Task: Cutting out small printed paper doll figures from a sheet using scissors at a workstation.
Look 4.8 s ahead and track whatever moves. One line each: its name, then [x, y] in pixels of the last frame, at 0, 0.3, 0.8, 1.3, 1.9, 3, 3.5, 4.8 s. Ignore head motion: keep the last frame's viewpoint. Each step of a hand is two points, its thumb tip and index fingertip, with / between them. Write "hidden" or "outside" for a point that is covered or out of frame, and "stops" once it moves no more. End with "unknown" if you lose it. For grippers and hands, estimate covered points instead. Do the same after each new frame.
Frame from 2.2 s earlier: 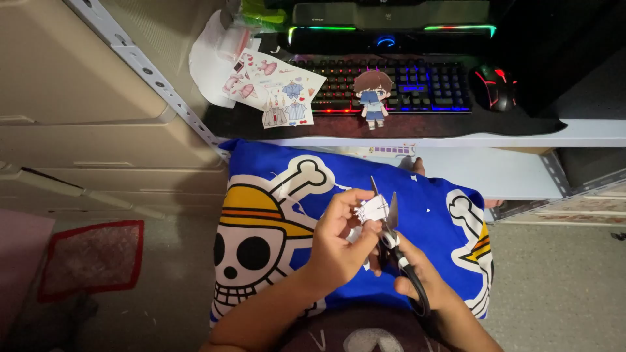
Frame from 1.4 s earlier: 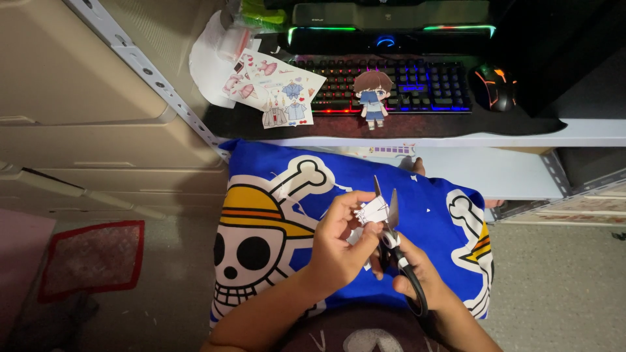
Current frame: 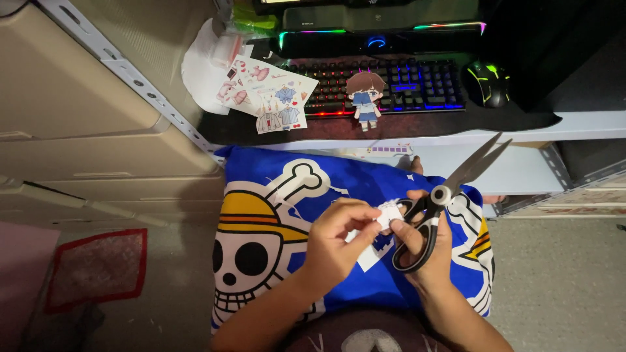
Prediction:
black-handled scissors: [440, 196] [412, 211] [382, 241] stops
small white paper shirt cutout: [388, 214] [373, 200] [379, 202] stops
left hand: [378, 225]/[379, 215] [358, 208]/[366, 196] [369, 213]/[372, 199] [369, 215]/[371, 200] [369, 215]/[371, 201] [370, 216]/[373, 200] [368, 215]/[374, 202] [374, 218]/[375, 207]
right hand: [394, 222]/[409, 195] [393, 251]/[385, 217] [385, 290]/[363, 234] [384, 289]/[362, 227] [382, 289]/[361, 228] [390, 284]/[361, 224] [390, 288]/[358, 233] [393, 286]/[360, 227]

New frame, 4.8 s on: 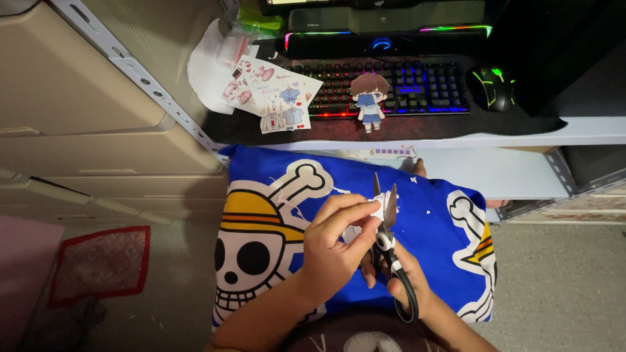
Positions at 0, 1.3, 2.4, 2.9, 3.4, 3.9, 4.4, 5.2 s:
right hand: [395, 285]/[363, 226] [390, 280]/[364, 224] [404, 288]/[365, 245] [399, 287]/[365, 233] [399, 286]/[364, 239] [400, 285]/[364, 242] [398, 284]/[365, 239] [399, 285]/[366, 250]

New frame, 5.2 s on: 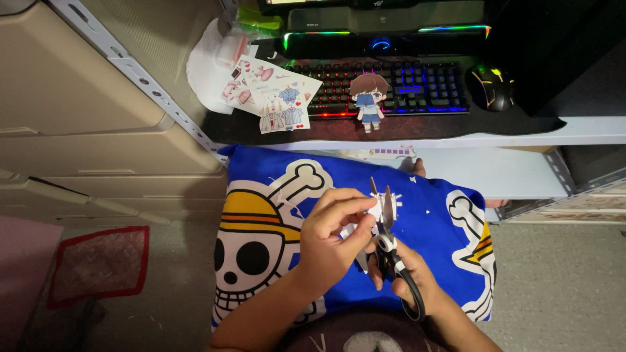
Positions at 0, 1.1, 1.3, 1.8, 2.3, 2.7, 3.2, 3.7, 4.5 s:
black-handled scissors: [386, 242] [384, 241] [384, 241] [383, 240] [392, 237] [426, 193] [394, 200] [424, 198] [392, 205]
small white paper shirt cutout: [380, 206] [378, 206] [378, 207] [377, 206] [370, 200] [381, 211] [354, 199] [371, 103] [365, 99]
large white paper scrap: [361, 256] [361, 256] [361, 256] [361, 256] [361, 256] [361, 256] [361, 256] [361, 256] [350, 238]
left hand: [371, 217]/[375, 202] [370, 218]/[374, 203] [370, 217]/[374, 202] [370, 216]/[374, 201] [361, 211]/[360, 193] [371, 219]/[372, 210] [350, 204]/[349, 194] [366, 107]/[367, 97] [345, 228]/[349, 201]
right hand: [399, 286]/[365, 251] [396, 285]/[365, 253] [396, 284]/[365, 254] [395, 283]/[365, 251] [373, 275]/[369, 242] [380, 219]/[394, 192] [363, 233]/[376, 203] [398, 222]/[404, 204] [377, 236]/[387, 209]

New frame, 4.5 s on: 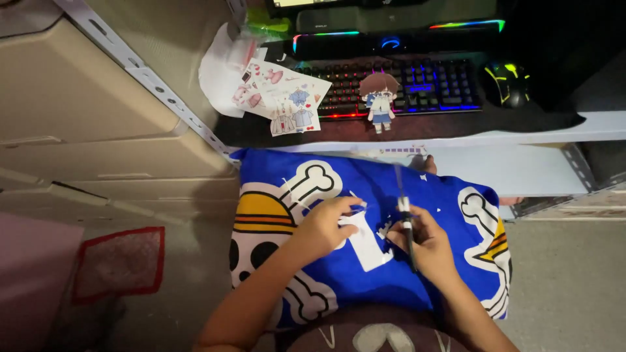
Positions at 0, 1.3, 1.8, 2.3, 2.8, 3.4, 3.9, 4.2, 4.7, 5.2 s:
black-handled scissors: [404, 205] [415, 181] [425, 190] [407, 229] [383, 241] [399, 236] [405, 238] [407, 236] [395, 238] [388, 244]
printed sheet with blue shirts: [292, 110] [292, 110] [279, 100] [318, 131] [346, 155] [351, 163] [347, 167] [357, 179] [358, 169] [357, 173]
large white paper scrap: [364, 242] [314, 248] stops
left hand: [357, 228]/[361, 202] [285, 126]/[264, 109] [277, 122]/[264, 105] [324, 177]/[320, 149] [350, 198]/[347, 173] [350, 205]/[347, 176] [331, 202]/[338, 176] [328, 206]/[344, 184] [345, 197]/[320, 206] [354, 210]/[341, 185]
right hand: [389, 236]/[399, 209] [391, 217]/[403, 190] [399, 220]/[412, 197] [401, 275]/[387, 227] [387, 286]/[367, 243] [403, 280]/[375, 235] [415, 281]/[384, 241] [411, 274]/[390, 242] [395, 280]/[382, 246] [392, 286]/[372, 247]

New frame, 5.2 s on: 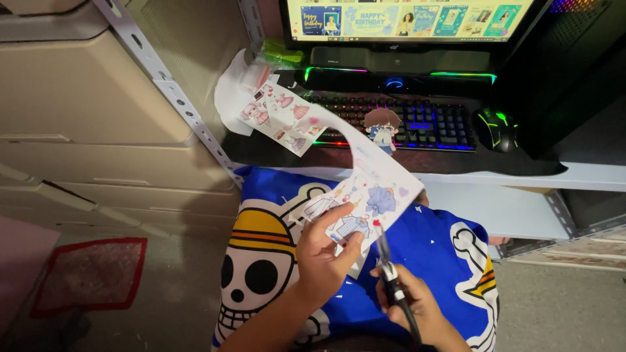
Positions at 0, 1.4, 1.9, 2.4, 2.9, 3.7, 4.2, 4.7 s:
black-handled scissors: [388, 271] [395, 268] [394, 269] [392, 268] [394, 267] [379, 271] [375, 260] [374, 260]
printed sheet with blue shirts: [370, 198] [376, 198] [374, 200] [372, 202] [373, 201] [365, 179] [378, 188] [380, 188]
left hand: [359, 234]/[348, 209] [361, 242]/[352, 201] [357, 243]/[349, 203] [356, 243]/[332, 197] [358, 243]/[333, 199] [344, 223]/[338, 208] [361, 236]/[352, 219] [358, 236]/[348, 216]
right hand: [391, 313]/[372, 273] [399, 307]/[379, 271] [399, 308]/[379, 273] [394, 308]/[379, 274] [397, 307]/[379, 274] [385, 318]/[360, 271] [378, 303]/[357, 264] [375, 302]/[359, 266]

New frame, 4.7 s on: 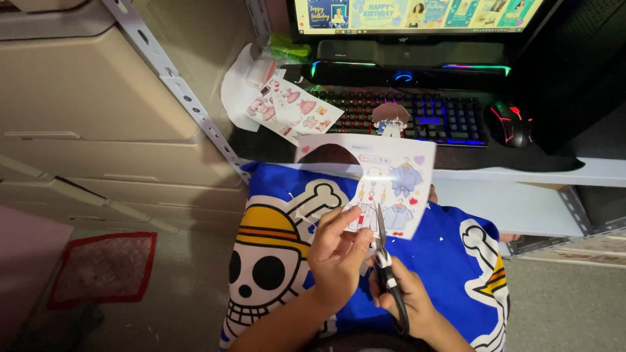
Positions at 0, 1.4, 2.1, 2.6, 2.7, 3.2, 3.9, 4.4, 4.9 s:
black-handled scissors: [383, 258] [396, 260] [381, 256] [371, 255] [376, 257] [381, 258] [385, 261] [390, 263] [392, 262]
printed sheet with blue shirts: [390, 186] [392, 199] [370, 199] [362, 203] [368, 203] [377, 202] [388, 207] [398, 211] [408, 216]
left hand: [367, 234]/[357, 214] [373, 247]/[372, 234] [368, 248]/[359, 241] [355, 247]/[346, 229] [356, 245]/[349, 226] [365, 244]/[355, 225] [357, 244]/[352, 227] [353, 240]/[352, 223] [361, 244]/[352, 222]
right hand: [384, 301]/[367, 264] [402, 300]/[369, 251] [386, 296]/[361, 251] [378, 296]/[350, 262] [383, 296]/[354, 261] [390, 299]/[358, 251] [398, 303]/[367, 270] [405, 305]/[375, 273] [401, 303]/[375, 274]

